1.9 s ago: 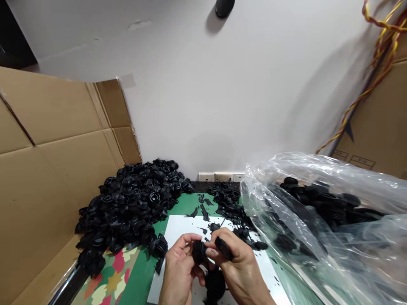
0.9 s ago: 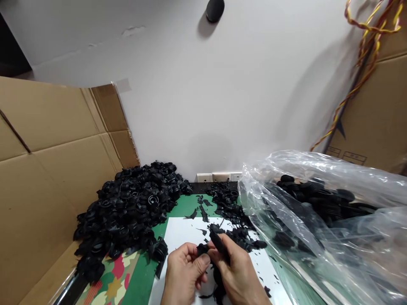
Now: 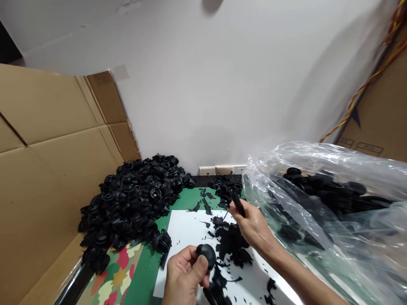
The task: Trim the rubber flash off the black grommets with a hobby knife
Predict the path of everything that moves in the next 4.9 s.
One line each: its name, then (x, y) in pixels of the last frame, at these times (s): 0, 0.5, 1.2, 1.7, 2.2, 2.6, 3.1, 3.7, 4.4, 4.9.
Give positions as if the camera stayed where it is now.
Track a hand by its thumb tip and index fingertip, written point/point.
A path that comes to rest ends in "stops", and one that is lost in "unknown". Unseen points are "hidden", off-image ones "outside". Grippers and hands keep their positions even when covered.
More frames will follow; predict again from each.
black-handled trimming tool: (238, 205) (228, 239) (244, 211) (247, 234) (230, 241) (224, 234) (240, 201) (240, 251) (246, 245) (242, 264)
black ribbed rubber grommet: (205, 256) (207, 242) (210, 254) (196, 247) (218, 258) (216, 251) (216, 272) (209, 259) (222, 278) (207, 255)
left hand: (208, 255)/(207, 266) (206, 241)/(212, 244) (209, 247)/(214, 260) (201, 245)/(200, 239) (220, 254)/(220, 242) (223, 248)/(219, 249) (228, 284)/(222, 267) (212, 262)/(207, 244) (222, 274)/(218, 263) (209, 254)/(203, 239)
right hand: (231, 204)/(233, 212) (213, 239)/(214, 244) (234, 211)/(241, 221) (236, 234)/(247, 246) (219, 243)/(221, 255) (223, 233)/(224, 247) (235, 199)/(238, 210) (229, 247)/(224, 253) (242, 242)/(239, 248) (225, 258)/(227, 268)

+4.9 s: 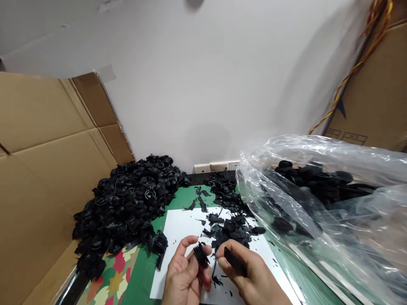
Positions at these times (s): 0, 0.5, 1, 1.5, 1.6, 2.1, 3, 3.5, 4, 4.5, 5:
black-handled trimming tool: (235, 262) (237, 255) (249, 261) (246, 248) (246, 247) (249, 239) (228, 253) (230, 252) (232, 253) (248, 253) (263, 269)
black ribbed rubber grommet: (201, 255) (201, 256) (181, 239) (192, 254) (192, 255) (193, 255) (205, 264) (206, 268) (209, 267) (200, 269) (205, 274)
left hand: (203, 254)/(197, 239) (195, 249)/(201, 242) (182, 240)/(182, 232) (189, 252)/(189, 238) (189, 251)/(189, 237) (190, 252)/(191, 240) (213, 273)/(205, 248) (209, 269)/(203, 255) (220, 278)/(209, 256) (207, 265)/(204, 266) (211, 272)/(211, 271)
right hand: (218, 257)/(221, 267) (222, 246)/(221, 256) (234, 252)/(236, 264) (237, 245)/(233, 246) (237, 245)/(232, 248) (239, 244)/(234, 248) (211, 265)/(213, 267) (212, 263)/(217, 278) (214, 260)/(218, 272) (227, 257)/(225, 259) (235, 268)/(232, 265)

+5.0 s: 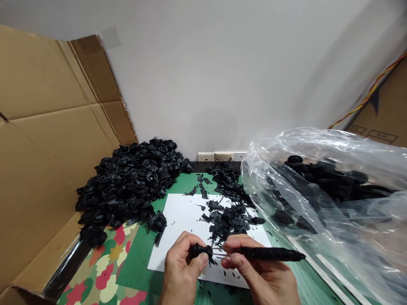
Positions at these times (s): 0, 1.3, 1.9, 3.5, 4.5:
black-handled trimming tool: (262, 254) (260, 248) (245, 285) (247, 290) (254, 241)
black ribbed rubber grommet: (201, 252) (198, 248) (204, 255) (210, 265) (203, 252)
left hand: (207, 251)/(207, 251) (204, 249)/(204, 248) (212, 254)/(210, 258) (221, 266)/(218, 266) (208, 259)/(204, 244)
right hand: (233, 251)/(229, 247) (232, 244)/(228, 242) (225, 265)/(219, 260) (237, 265)/(232, 260) (234, 241)/(230, 253)

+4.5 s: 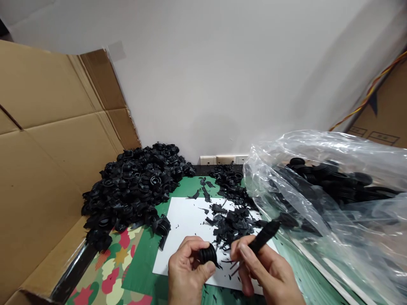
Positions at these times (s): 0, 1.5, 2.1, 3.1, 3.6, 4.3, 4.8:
black-handled trimming tool: (259, 242) (243, 240) (241, 243) (233, 241) (249, 236) (271, 227) (244, 239)
black ribbed rubber grommet: (208, 255) (214, 246) (211, 252) (205, 252) hidden hidden hidden
black rubber grommet cluster with flash: (162, 226) (162, 226) (162, 226) (162, 226) (162, 226) (169, 224) (185, 215)
left hand: (214, 261)/(209, 246) (217, 259)/(205, 232) (218, 260)/(210, 241) (214, 260)/(205, 243) (145, 227)/(148, 221) (169, 224)/(168, 217) (188, 224)/(182, 212)
right hand: (239, 242)/(235, 255) (222, 243)/(221, 252) (221, 249)/(219, 259) (217, 252)/(218, 258) unknown

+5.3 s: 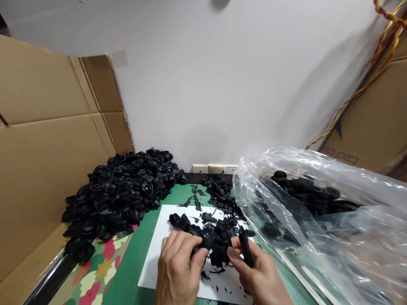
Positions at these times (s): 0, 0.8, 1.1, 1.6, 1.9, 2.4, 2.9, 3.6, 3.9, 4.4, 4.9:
black-handled trimming tool: (245, 249) (227, 260) (214, 249) (235, 198) (243, 228) (222, 260) (251, 223) (244, 264) (234, 265) (210, 258) (248, 207)
black ribbed rubber grommet: (219, 253) (206, 249) (196, 242) (228, 279) (200, 249) (209, 264) (206, 258) (204, 244) (209, 254) (205, 251) (206, 260)
left hand: (199, 248)/(205, 242) (216, 256)/(209, 263) (208, 247)/(204, 257) (206, 247)/(207, 265) (199, 243)/(202, 256) (209, 259)/(215, 270) (213, 262)/(210, 268) (202, 238)/(197, 238) (209, 249)/(207, 246) (213, 246)/(211, 256) unknown
right hand: (226, 243)/(227, 247) (217, 249)/(211, 253) (209, 240)/(203, 253) (228, 202)/(225, 209) (236, 224)/(232, 224) (221, 252)/(221, 267) (241, 218)/(248, 233) (224, 254)/(220, 247) (220, 250)/(216, 256) (221, 240)/(212, 248) (241, 206)/(239, 214)

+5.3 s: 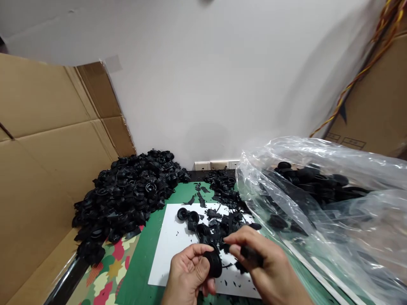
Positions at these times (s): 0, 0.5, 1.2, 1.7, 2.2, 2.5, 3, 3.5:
black-handled trimming tool: (252, 255) (225, 272) (236, 240) (242, 221) (216, 286) (211, 285) (206, 281) (249, 211)
black ribbed rubber grommet: (213, 263) (217, 267) (193, 243) (190, 242) (204, 248) (204, 248) (206, 247) (199, 246)
left hand: (210, 255)/(213, 250) (219, 266)/(216, 260) (187, 236)/(191, 230) (182, 234)/(193, 236) (202, 249)/(204, 236) (207, 250)/(202, 235) (208, 249)/(205, 252) (195, 240)/(196, 247)

